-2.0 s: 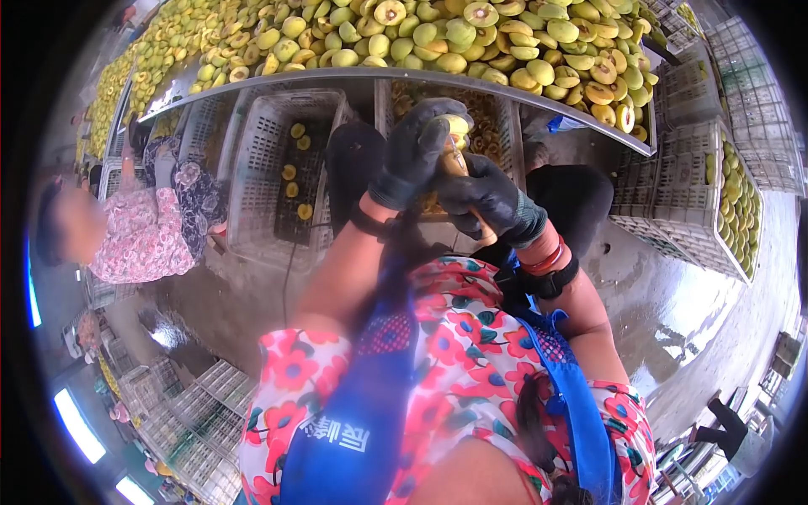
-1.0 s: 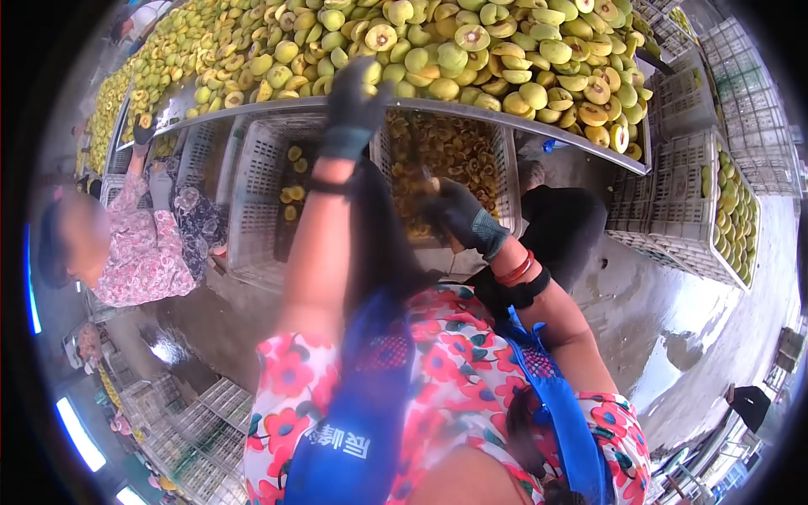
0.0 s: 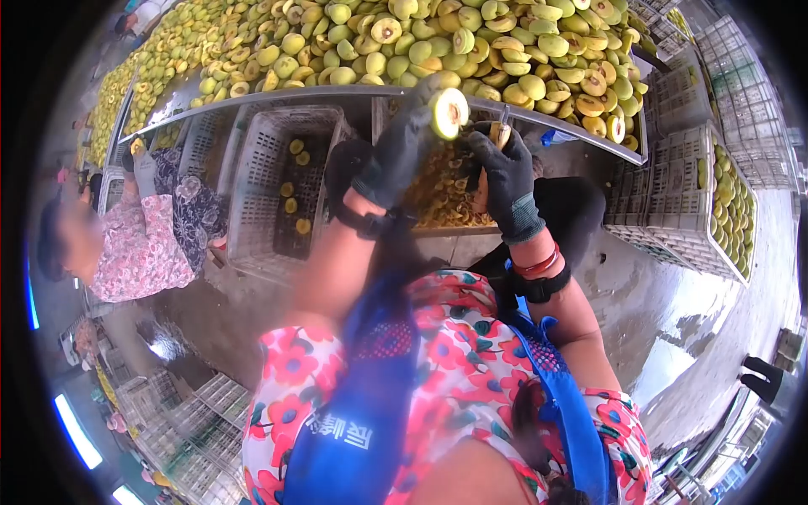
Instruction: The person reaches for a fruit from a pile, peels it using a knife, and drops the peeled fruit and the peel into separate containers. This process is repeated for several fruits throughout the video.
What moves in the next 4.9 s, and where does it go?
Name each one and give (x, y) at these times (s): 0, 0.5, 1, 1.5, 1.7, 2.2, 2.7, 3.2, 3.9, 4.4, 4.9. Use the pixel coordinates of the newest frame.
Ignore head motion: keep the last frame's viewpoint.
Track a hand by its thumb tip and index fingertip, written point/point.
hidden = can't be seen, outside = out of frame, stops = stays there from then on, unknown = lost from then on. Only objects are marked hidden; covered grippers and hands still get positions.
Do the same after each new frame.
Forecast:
wooden-handled pitting knife: (500, 134) (495, 146) (461, 167) (460, 171) (455, 170) (451, 172) (444, 173) (436, 181) (423, 176) (424, 161) (444, 162)
yellow-green peach half: (449, 112) (452, 148) (433, 149) (438, 149) (439, 147) (433, 147) (428, 149) (422, 151) (410, 146) (255, 147) hidden
left hand: (432, 106)/(446, 81) (459, 156)/(448, 123) (425, 138)/(430, 115) (438, 144)/(436, 120) (444, 150)/(440, 123) (439, 150)/(439, 123) (430, 153)/(433, 129) (424, 154)/(437, 132) (407, 145)/(418, 122) (277, 131)/(258, 126) (370, 151)/(360, 148)
right hand: (475, 136)/(475, 128) (464, 160)/(473, 150) (446, 184)/(456, 174) (440, 185)/(439, 185) (440, 184)/(440, 178) (435, 193)/(433, 185) (429, 197)/(427, 192) (425, 196)/(423, 202) (415, 197)/(419, 203) (411, 175)/(414, 179) (433, 173)/(438, 175)

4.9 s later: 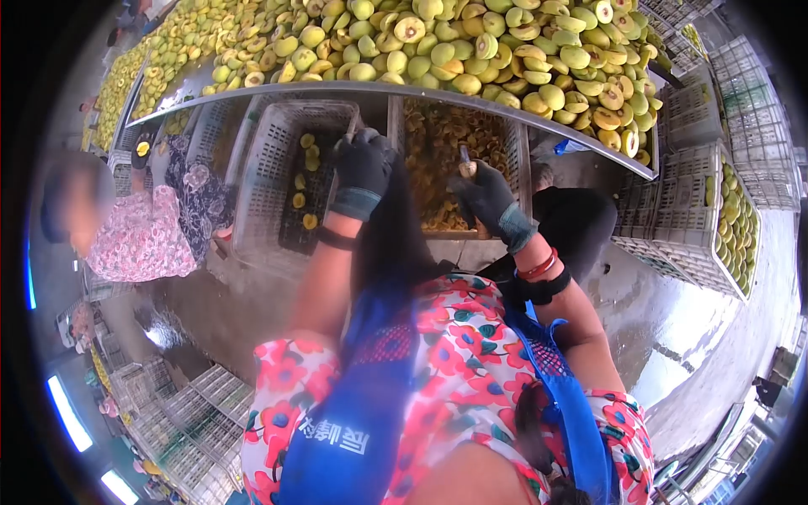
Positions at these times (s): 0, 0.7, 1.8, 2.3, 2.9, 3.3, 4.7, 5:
wooden-handled pitting knife: (467, 167) hidden (540, 187) (489, 180) (493, 179) (498, 178) (472, 184) (460, 176)
yellow-green peach half: hidden (489, 44) (469, 123) (463, 136) (474, 147) (491, 147) (468, 151) (458, 145)
left hand: (391, 150)/(381, 147) (481, 45)/(495, 19) (447, 105)/(467, 112) (468, 141)/(447, 113) (472, 138)/(466, 123) (489, 147)/(489, 124) (467, 159)/(471, 131) (450, 141)/(462, 122)
right hand: (455, 177)/(459, 179) (551, 315)/(561, 303) (525, 198)/(521, 193) (474, 194)/(472, 195) (478, 190)/(478, 189) (478, 184)/(476, 184) (462, 200)/(461, 206) (452, 196)/(448, 201)

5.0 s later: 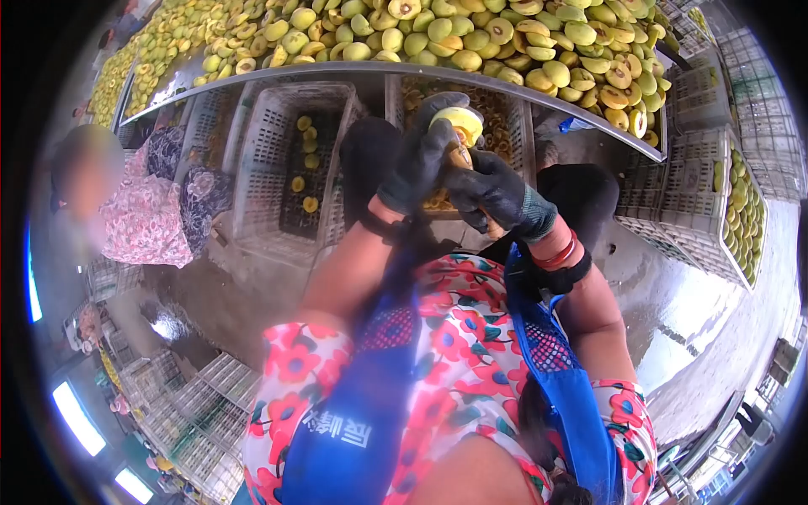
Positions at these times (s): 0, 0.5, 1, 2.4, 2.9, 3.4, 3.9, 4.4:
wooden-handled pitting knife: (461, 158) (455, 146) (476, 145) (474, 153) (458, 153) (450, 141) (477, 154) (480, 158)
yellow-green peach half: (458, 125) (321, 93) hidden hidden hidden hidden hidden hidden
yellow-green peach half: hidden hidden (443, 28) (472, 118) (446, 111) (447, 114) hidden hidden
left hand: (448, 121)/(461, 100) (321, 86)/(310, 79) (454, 41)/(440, 12) (469, 119)/(470, 95) (436, 102)/(451, 96) (435, 108)/(446, 92) (346, 71)/(321, 57) (465, 35)/(471, 14)
right hand: (453, 179)/(448, 184) (450, 164)/(448, 162) (464, 156)/(474, 150) (464, 167)/(461, 173) (450, 172)/(446, 177) (446, 157)/(460, 146) (472, 164)/(485, 158) (475, 163)/(485, 159)

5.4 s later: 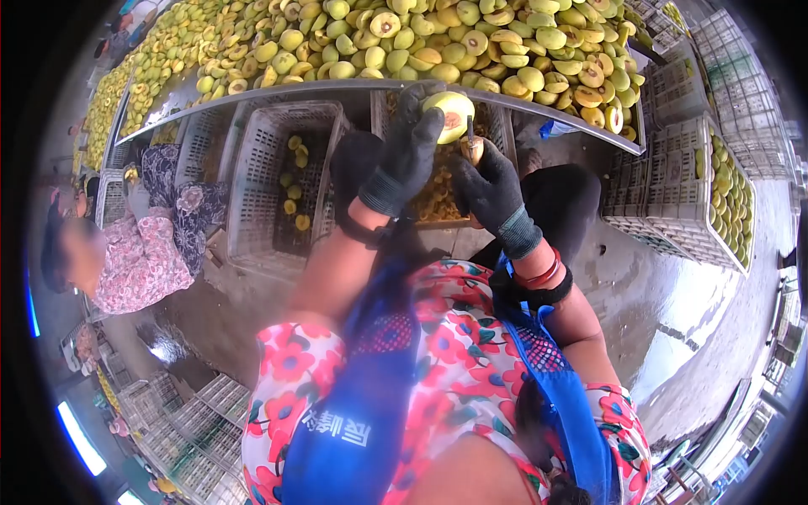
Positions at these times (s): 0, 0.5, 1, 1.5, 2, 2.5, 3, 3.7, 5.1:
wooden-handled pitting knife: (472, 148) (469, 153) (454, 160) (444, 175) (432, 186) (435, 166) (445, 154) stops
yellow-green peach half: (448, 116) (451, 120) (446, 127) (443, 143) (440, 162) (307, 108) hidden hidden hidden
yellow-green peach half: hidden hidden hidden hidden hidden hidden (478, 40) (457, 42) (445, 124)
left hand: (443, 109)/(442, 85) (453, 138)/(448, 97) (411, 87)/(461, 108) (408, 95)/(458, 126) (444, 129)/(455, 151) (294, 86)/(289, 93) (473, 42)/(482, 20) (470, 42)/(459, 29) (424, 102)/(451, 110)
right hand: (455, 159)/(454, 154) (449, 164)/(447, 163) (438, 179)/(434, 173) (429, 194)/(428, 191) (433, 214)/(424, 211) (429, 187)/(430, 190) (437, 163)/(446, 160) (445, 159)/(451, 151) (431, 165)/(429, 155)

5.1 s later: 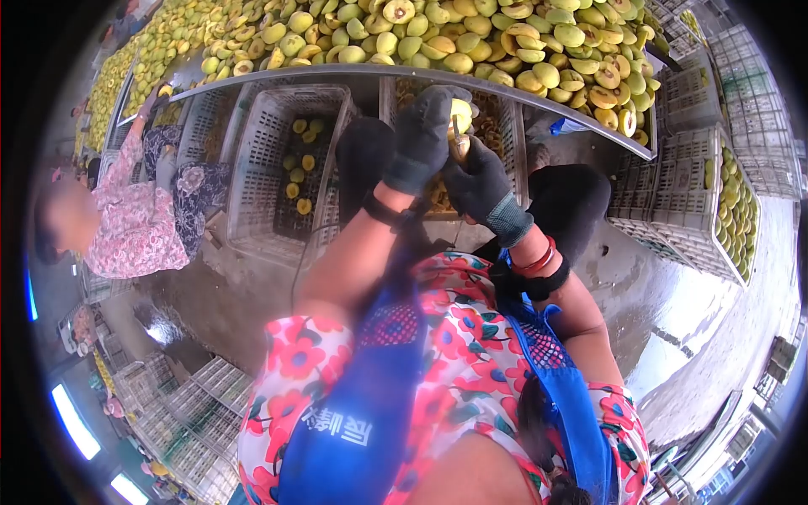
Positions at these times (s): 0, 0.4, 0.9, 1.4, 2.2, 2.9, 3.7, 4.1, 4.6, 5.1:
wooden-handled pitting knife: (460, 145) (460, 149) (454, 145) (457, 161) (447, 144) (451, 162) hidden hidden (447, 139) (464, 141)
yellow-green peach half: (460, 116) (460, 120) (457, 114) (465, 136) (424, 102) (268, 129) hidden hidden hidden hidden
left hand: (439, 92)/(466, 102) (448, 98)/(468, 101) (440, 95)/(462, 95) (465, 116)/(480, 123) (395, 74)/(442, 93) (278, 117)/(258, 116) (376, 222)/(374, 226) (351, 220)/(348, 222) (346, 28)/(333, 10) (411, 21)/(402, 5)
right hand: (442, 157)/(441, 147) (443, 164)/(440, 158) (434, 157)/(432, 145) (447, 180)/(445, 183) (436, 160)/(436, 149) (444, 178)/(453, 163) (431, 154)/(441, 143) (437, 145)/(443, 133) (436, 155)/(450, 147) (449, 153)/(466, 146)

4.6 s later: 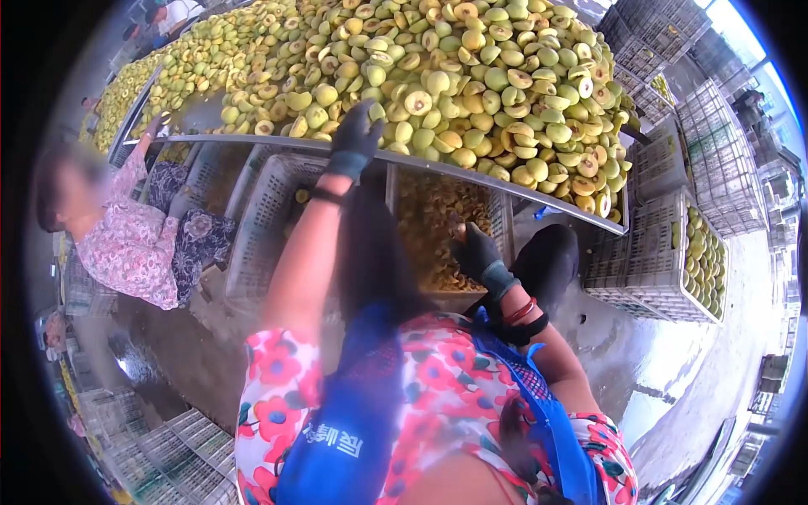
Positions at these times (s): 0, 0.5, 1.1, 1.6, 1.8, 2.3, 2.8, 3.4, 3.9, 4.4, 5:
wooden-handled pitting knife: (460, 230) (473, 232) (485, 228) (495, 247) (500, 251) (488, 252) (480, 249) (473, 247) (467, 252) (463, 258) (461, 259)
yellow-green peach half: (418, 102) (425, 106) (458, 191) (486, 222) (488, 223) (486, 226) (476, 229) (474, 227) (469, 229) (469, 240) (469, 240)
left hand: (383, 119)/(373, 98) (430, 116)/(424, 99) (472, 195)/(463, 170) (492, 237)/(488, 204) (494, 242)/(492, 207) (484, 221)/(496, 209) (472, 209)/(489, 210) (464, 202)/(483, 212) (460, 201)/(478, 220) (475, 219)/(480, 234) (475, 216)/(479, 230)
right hand: (450, 243)/(461, 236) (461, 242)/(474, 236) (473, 242)/(481, 231) (483, 261)/(483, 250) (486, 267)/(480, 256) (475, 268)/(467, 259) (469, 265)/(462, 254) (464, 261)/(459, 254) (456, 271)/(452, 264) (455, 279)/(450, 275) (451, 275)/(449, 269)

